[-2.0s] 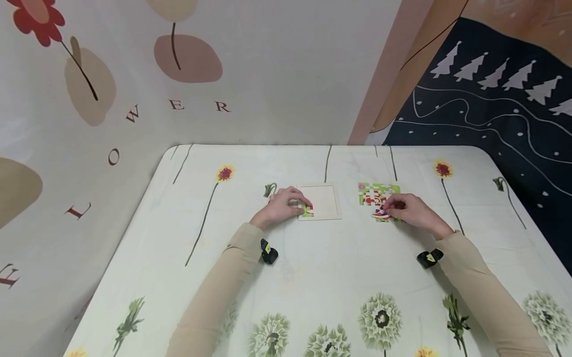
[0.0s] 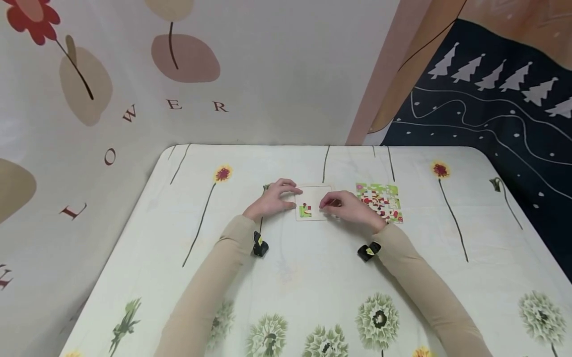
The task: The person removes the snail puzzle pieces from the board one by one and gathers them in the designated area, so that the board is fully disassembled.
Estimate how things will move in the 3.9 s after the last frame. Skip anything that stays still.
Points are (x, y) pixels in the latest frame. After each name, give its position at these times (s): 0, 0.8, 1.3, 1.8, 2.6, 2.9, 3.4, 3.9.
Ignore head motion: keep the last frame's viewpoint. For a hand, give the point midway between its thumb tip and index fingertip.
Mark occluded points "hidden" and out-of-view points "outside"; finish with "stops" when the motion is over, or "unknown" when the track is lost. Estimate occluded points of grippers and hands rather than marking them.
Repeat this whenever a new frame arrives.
green corner puzzle piece: (305, 211) (305, 211) (305, 211) (307, 210) (332, 207) (342, 205) (356, 209) (362, 212)
right hand: (315, 209) (297, 207) (299, 207) (304, 205) (329, 199) (338, 198) (352, 203) (356, 206)

